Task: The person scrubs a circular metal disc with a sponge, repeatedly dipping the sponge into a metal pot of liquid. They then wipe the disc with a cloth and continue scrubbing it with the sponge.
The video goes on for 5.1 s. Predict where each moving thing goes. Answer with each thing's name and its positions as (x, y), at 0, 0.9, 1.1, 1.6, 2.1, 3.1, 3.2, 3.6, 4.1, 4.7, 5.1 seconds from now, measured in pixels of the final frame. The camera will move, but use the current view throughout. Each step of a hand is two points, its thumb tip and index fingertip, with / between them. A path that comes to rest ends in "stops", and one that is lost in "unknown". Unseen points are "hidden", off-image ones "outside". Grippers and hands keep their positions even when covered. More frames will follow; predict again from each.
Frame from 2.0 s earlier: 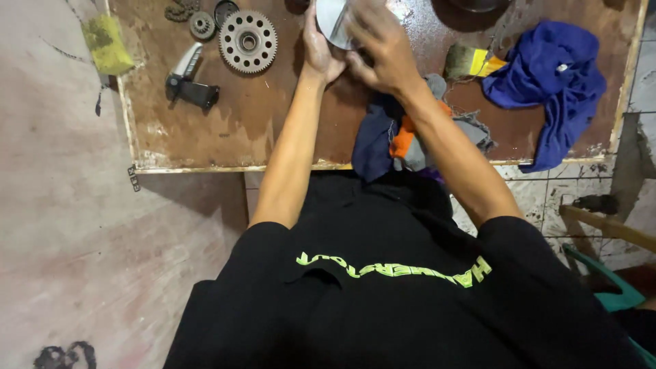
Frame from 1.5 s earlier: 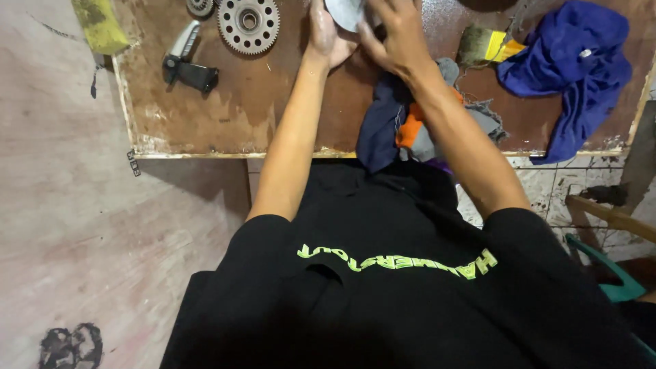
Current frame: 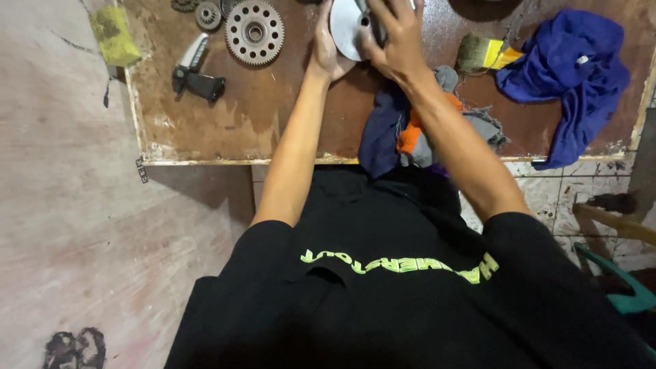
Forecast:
round silver metal disc: (355, 28) (350, 13) (354, 18) (360, 26) (362, 22) outside (348, 1) (359, 3) stops
flat gray scrubbing sponge: (376, 21) (373, 25) (382, 20) (380, 20) (355, 24) (348, 12) (355, 3) outside outside outside (355, 12)
left hand: (325, 1)/outside (312, 1)/outside (316, 0)/outside (326, 1)/outside (330, 4)/(367, 9) outside outside outside outside outside outside
right hand: (355, 47)/(358, 5) (356, 55)/(368, 20) (371, 34)/(368, 5) (369, 34)/(365, 7) (356, 49)/(356, 22) (350, 55)/(346, 19) (351, 43)/(352, 0) (362, 27)/outside (356, 32)/outside (356, 28)/outside (348, 49)/outside

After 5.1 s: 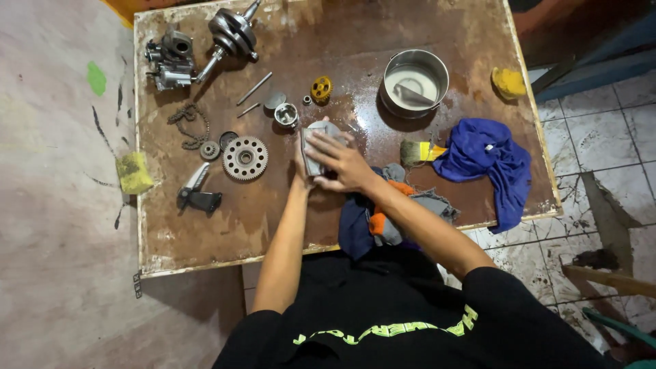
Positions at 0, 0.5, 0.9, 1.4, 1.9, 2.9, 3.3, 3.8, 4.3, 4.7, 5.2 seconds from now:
flat gray scrubbing sponge: (317, 152) (319, 149) (331, 142) (325, 149) (318, 149) (314, 155) (324, 141) (325, 140) (323, 150) (319, 152) (328, 135)
right hand: (316, 175)/(309, 144) (317, 172)/(311, 140) (322, 161)/(322, 128) (318, 172)/(317, 135) (318, 165)/(314, 135) (313, 178)/(308, 144) (318, 162)/(317, 130) (315, 160)/(317, 131) (316, 165)/(317, 134) (318, 171)/(314, 141) (333, 135)/(328, 123)

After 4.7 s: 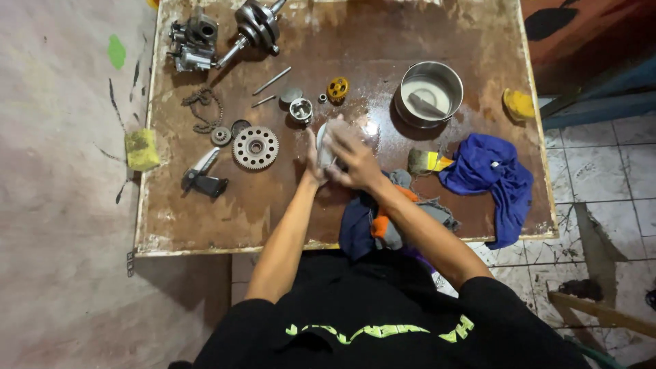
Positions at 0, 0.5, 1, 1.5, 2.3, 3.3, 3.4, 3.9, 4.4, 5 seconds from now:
flat gray scrubbing sponge: (331, 150) (341, 135) (427, 91) (428, 94) (324, 160) (335, 136) (331, 141) (335, 135) (326, 156) (330, 144)
left hand: (307, 129)/(340, 120) (305, 133)/(341, 125) (329, 144)/(344, 135) (325, 140)/(344, 130) (305, 130)/(337, 123) (305, 130)/(330, 122) (304, 128)/(331, 123) (305, 128)/(330, 118) (306, 133)/(323, 123) (315, 132)/(334, 126)
right hand: (327, 169)/(327, 138) (346, 135)/(343, 123) (413, 116)/(426, 91) (430, 101)/(434, 92) (323, 175)/(321, 143) (327, 158)/(326, 132) (326, 155)/(325, 130) (327, 158)/(330, 130) (324, 179)/(319, 144) (341, 143)/(336, 134)

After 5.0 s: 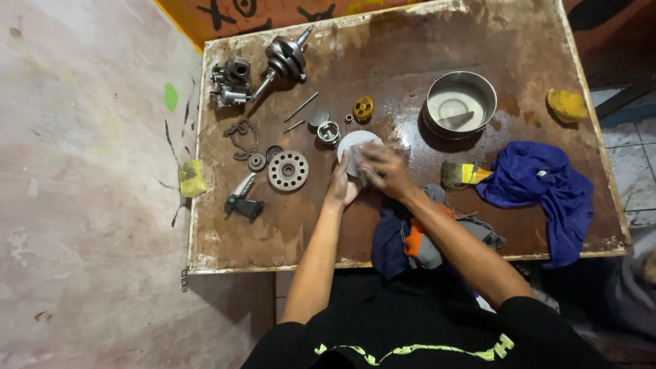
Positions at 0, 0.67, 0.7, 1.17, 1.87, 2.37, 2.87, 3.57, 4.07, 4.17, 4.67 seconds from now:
round silver metal disc: (360, 153) (360, 164) (360, 166) (363, 168) (358, 169) (362, 166) (365, 166) (353, 156) (347, 163) (351, 160) (358, 163)
flat gray scrubbing sponge: (357, 162) (354, 176) (353, 177) (363, 155) (352, 173) (360, 165) (372, 159) (356, 168) (378, 156) (390, 147) (450, 118)
left hand: (342, 151)/(361, 144) (335, 148)/(355, 137) (335, 147)/(356, 137) (333, 164)/(356, 148) (332, 160)/(356, 145) (335, 157)/(363, 149) (337, 154)/(364, 146) (338, 157)/(354, 146) (332, 160)/(344, 141) (336, 160)/(346, 141) (348, 162)/(352, 144)
right hand: (367, 160)/(362, 152) (356, 184)/(350, 157) (354, 194)/(345, 169) (359, 176)/(355, 148) (354, 183)/(348, 159) (356, 177)/(354, 151) (365, 165)/(364, 145) (360, 188)/(353, 160) (386, 149)/(382, 149) (402, 132)/(397, 136) (451, 124)/(455, 115)

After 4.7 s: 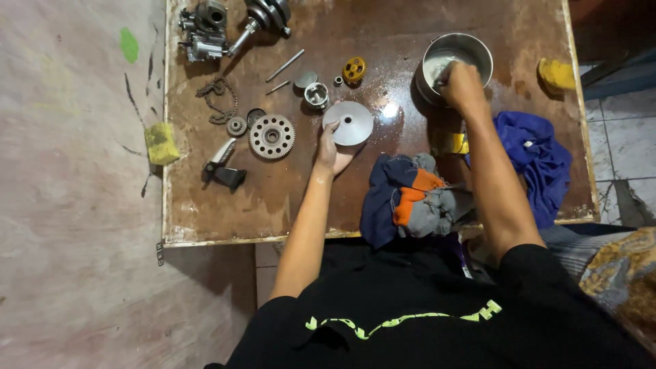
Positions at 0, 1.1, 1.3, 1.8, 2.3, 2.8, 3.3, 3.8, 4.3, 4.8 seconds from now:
flat gray scrubbing sponge: (445, 76) (352, 130) (342, 132) (348, 128) (352, 116) (351, 125) (348, 124) (347, 126) (352, 117) (346, 123)
left hand: (337, 122)/(341, 102) (316, 115)/(339, 103) (310, 113)/(340, 103) (308, 115)/(341, 103) (309, 115)/(344, 98) (325, 116)/(352, 103) (329, 126)/(353, 113) (328, 121)/(350, 111) (322, 121)/(341, 104) (320, 124)/(341, 109)
right hand: (445, 83)/(450, 73) (341, 145)/(336, 118) (340, 151)/(339, 114) (347, 140)/(349, 115) (350, 133)/(342, 117) (344, 140)/(340, 120) (351, 132)/(349, 111) (347, 139)/(340, 113) (349, 131)/(345, 112) (345, 142)/(346, 120)

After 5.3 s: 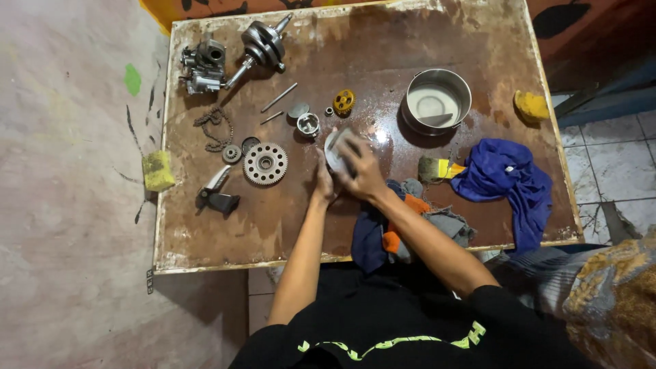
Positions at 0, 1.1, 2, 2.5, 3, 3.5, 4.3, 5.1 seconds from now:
flat gray scrubbing sponge: (345, 147) (341, 154) (344, 156) (343, 151) (326, 164) (331, 160) (337, 164) (341, 171)
left hand: (317, 152)/(339, 142) (305, 151)/(319, 131) (318, 153)/(335, 140) (318, 151)/(338, 141) (311, 152)/(334, 138) (313, 154)/(340, 143) (307, 150)/(339, 140) (302, 154)/(323, 142)
right hand: (337, 166)/(338, 143) (338, 177)/(333, 159) (341, 172)/(340, 162) (337, 169)/(335, 145) (333, 182)/(325, 161) (336, 173)/(335, 150) (335, 179)/(332, 152) (338, 180)/(337, 164)

